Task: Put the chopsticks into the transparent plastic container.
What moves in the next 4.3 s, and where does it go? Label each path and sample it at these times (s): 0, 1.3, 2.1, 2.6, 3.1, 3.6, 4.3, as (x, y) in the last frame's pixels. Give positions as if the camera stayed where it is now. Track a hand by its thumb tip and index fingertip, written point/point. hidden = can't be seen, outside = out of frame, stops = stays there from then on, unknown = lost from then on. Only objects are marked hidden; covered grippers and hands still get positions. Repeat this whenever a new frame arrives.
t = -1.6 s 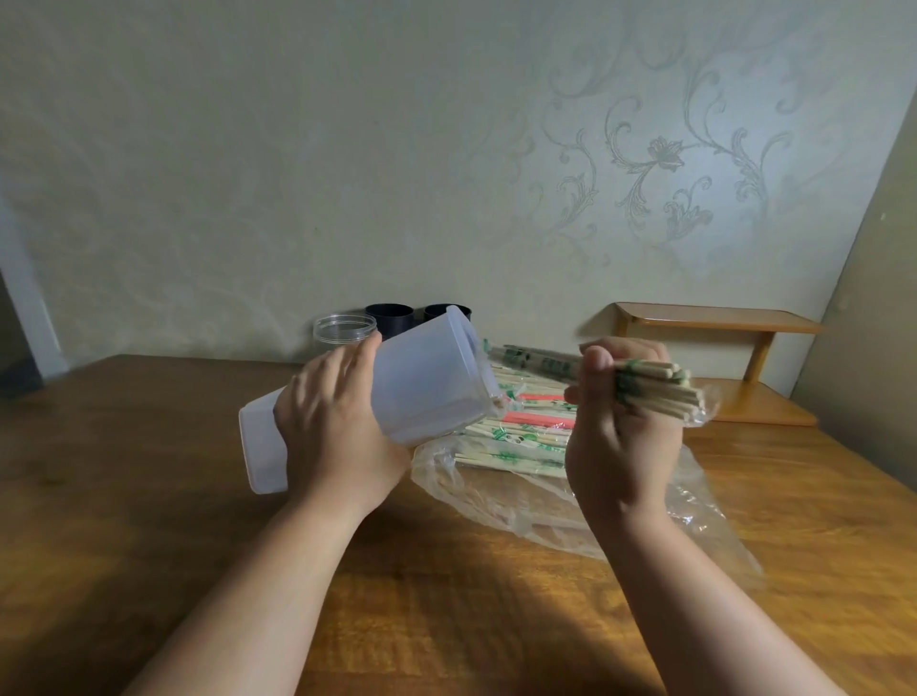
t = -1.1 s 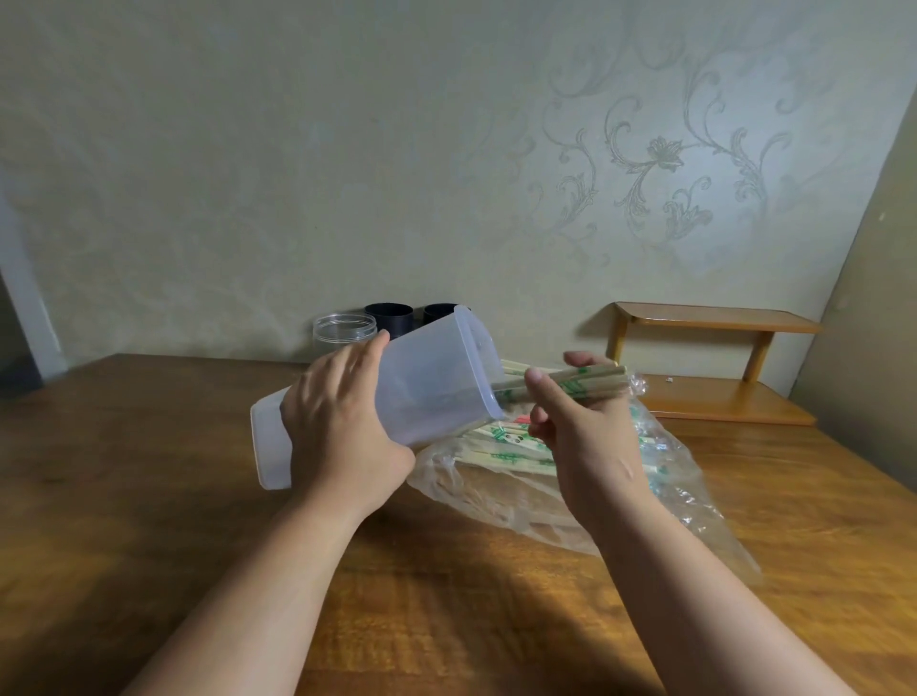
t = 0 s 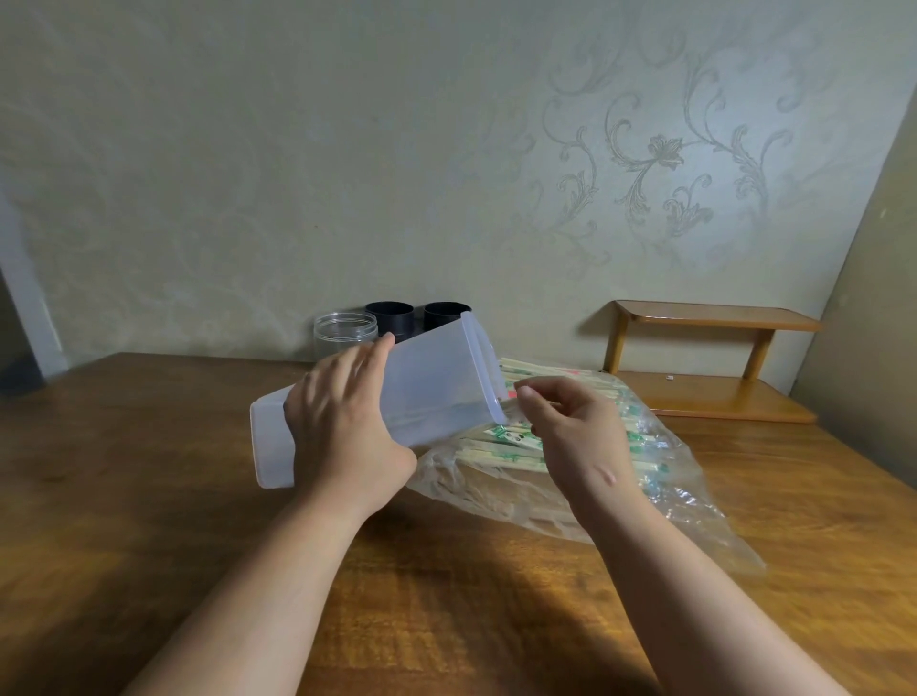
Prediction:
bunch of green-wrapped chopsticks: (437, 415) (411, 414) stops
right hand: (521, 386)/(511, 387) (493, 451)/(507, 417) (513, 478)/(515, 451) (511, 488)/(510, 442) (516, 475)/(510, 441) (519, 477)/(510, 462) (529, 477)/(500, 468)

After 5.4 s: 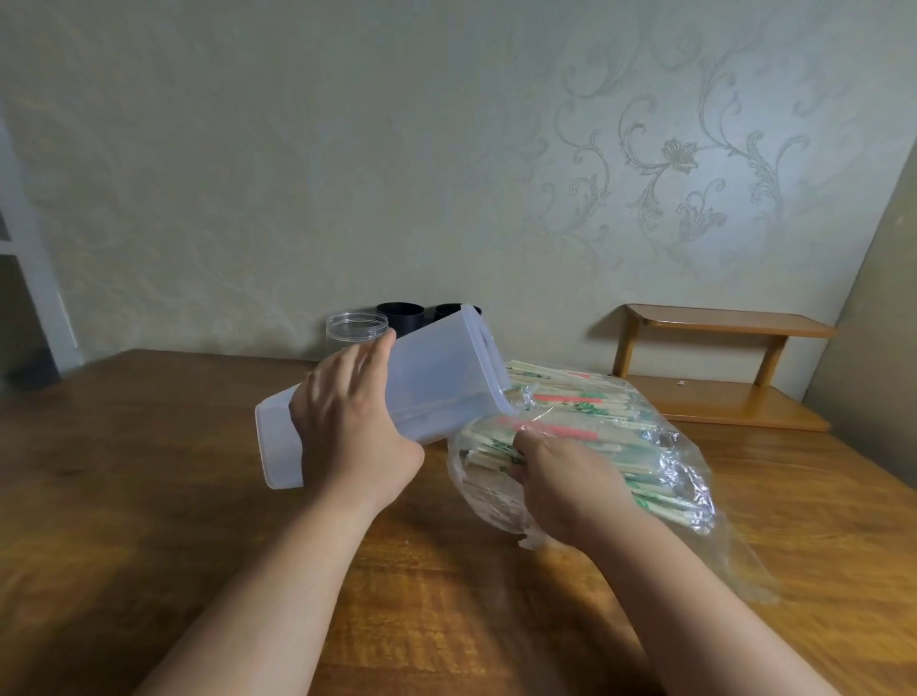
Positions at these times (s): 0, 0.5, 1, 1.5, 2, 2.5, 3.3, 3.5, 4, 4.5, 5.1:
bunch of green-wrapped chopsticks: (587, 479) (601, 425) (577, 383) (615, 374) (651, 379) (609, 376) (560, 390) (505, 401) (457, 409) hidden hidden
right hand: (512, 452)/(518, 454) (528, 426)/(549, 432) (555, 378)/(558, 359) (584, 349)/(578, 351) (631, 341)/(619, 344) (588, 345)/(574, 355) (623, 360)/(613, 352) (537, 385)/(535, 376) (546, 393)/(534, 384) (535, 449)/(526, 482) (521, 507)/(482, 460)

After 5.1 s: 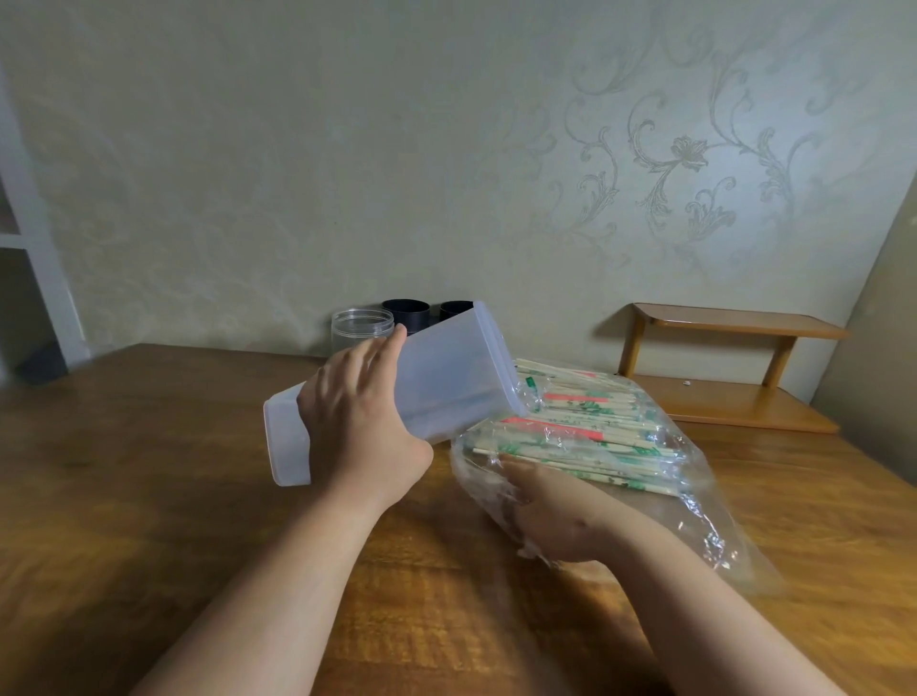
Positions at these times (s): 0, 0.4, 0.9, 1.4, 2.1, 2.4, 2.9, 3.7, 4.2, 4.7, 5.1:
bunch of green-wrapped chopsticks: hidden hidden hidden hidden (588, 485) (595, 487) (626, 492) (594, 385) (588, 371) (614, 377) (648, 368)
right hand: (525, 505)/(486, 458) (552, 476)/(531, 440) (540, 472)/(518, 446) (531, 469)/(522, 464) (539, 475)/(531, 474) (534, 473)/(531, 472) (530, 456)/(529, 453) (559, 379)/(563, 371) (577, 359)/(575, 342) (586, 358)/(578, 339) (623, 343)/(600, 344)

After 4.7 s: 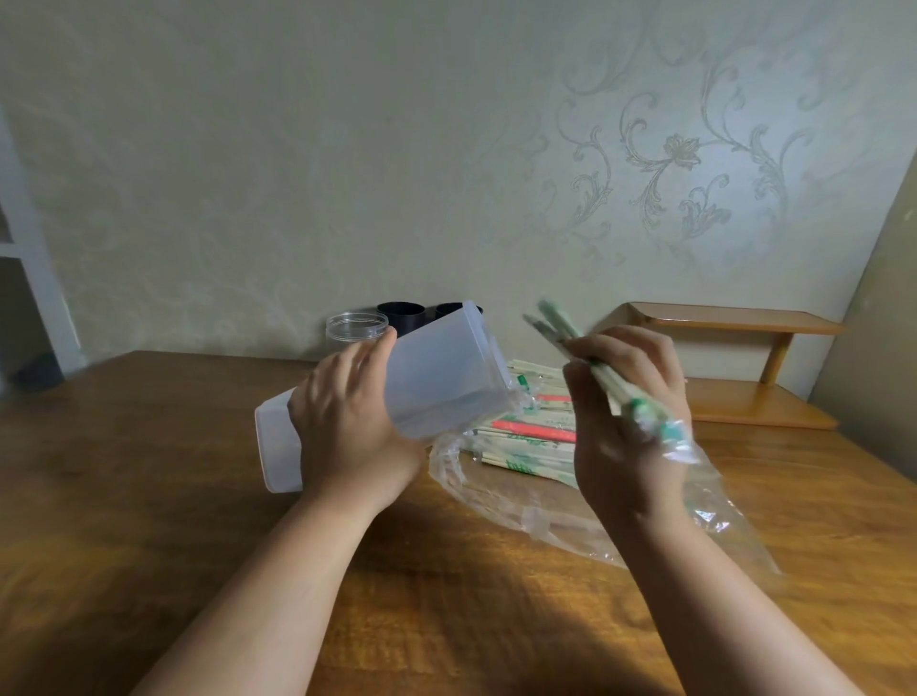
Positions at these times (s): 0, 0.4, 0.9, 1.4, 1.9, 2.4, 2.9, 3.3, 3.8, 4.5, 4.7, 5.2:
bunch of green-wrapped chopsticks: (606, 377) (639, 369) (567, 378) (524, 386) (460, 402) hidden hidden hidden hidden hidden hidden hidden
left hand: (399, 430)/(386, 323) (413, 426)/(377, 319) (419, 445)/(403, 336) (421, 446)/(403, 332) (423, 443)/(396, 331) (412, 437)/(383, 326) (418, 438)/(385, 327) (416, 438)/(387, 328) stops
right hand: (578, 359)/(570, 340) (614, 343)/(590, 345) (556, 369)/(580, 356) (551, 371)/(565, 361) (580, 365)/(575, 354) (567, 404)/(548, 409) (518, 463)/(513, 499) (526, 497)/(507, 464) (541, 468)/(524, 457) (519, 479)/(529, 480) (527, 484)/(537, 489) (524, 455)/(533, 455)

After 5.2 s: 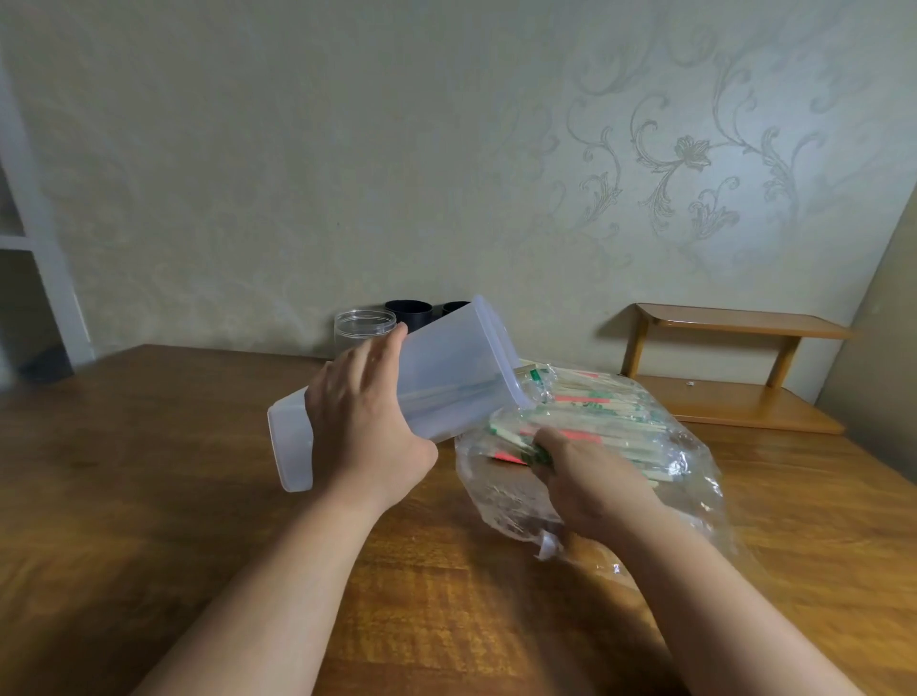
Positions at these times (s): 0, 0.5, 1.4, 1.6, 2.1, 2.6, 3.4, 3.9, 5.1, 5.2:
bunch of green-wrapped chopsticks: (595, 478) (621, 448) (596, 398) (619, 394) (599, 381) (539, 386) (464, 399) hidden hidden hidden
right hand: (531, 454)/(540, 454) (532, 443)/(556, 448) (572, 369)/(574, 346) (586, 351)/(572, 354) (556, 359)/(573, 372) (570, 357)/(580, 348) (572, 383)/(561, 399) (551, 436)/(537, 457) (537, 475)/(537, 461) (535, 474)/(531, 456)

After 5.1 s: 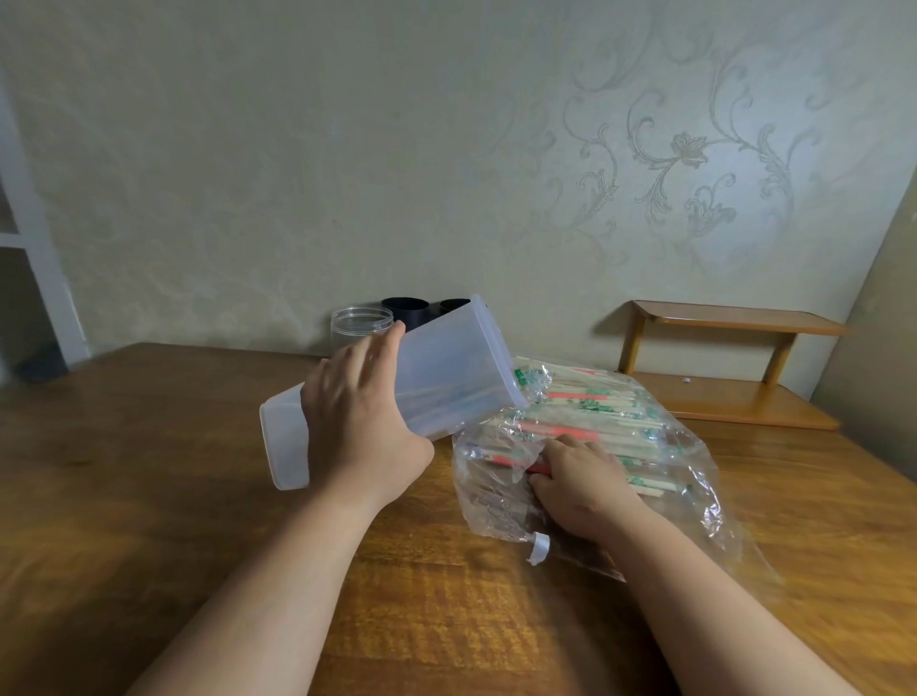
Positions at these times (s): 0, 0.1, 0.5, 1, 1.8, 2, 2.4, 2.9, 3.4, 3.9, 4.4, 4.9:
bunch of red- and green-wrapped chopsticks: hidden hidden hidden hidden (575, 480) (578, 482) (587, 494) (593, 482) (618, 409) (589, 367) (613, 365) (563, 380)
right hand: (534, 471)/(534, 458) (532, 470)/(528, 453) (514, 464)/(531, 465) (505, 458)/(544, 490) (500, 461)/(547, 486) (508, 461)/(553, 494) (530, 478)/(524, 469) (517, 449)/(524, 450) (539, 410)/(563, 421) (571, 368)/(578, 352) (597, 346)/(591, 344) (525, 376)/(537, 365)

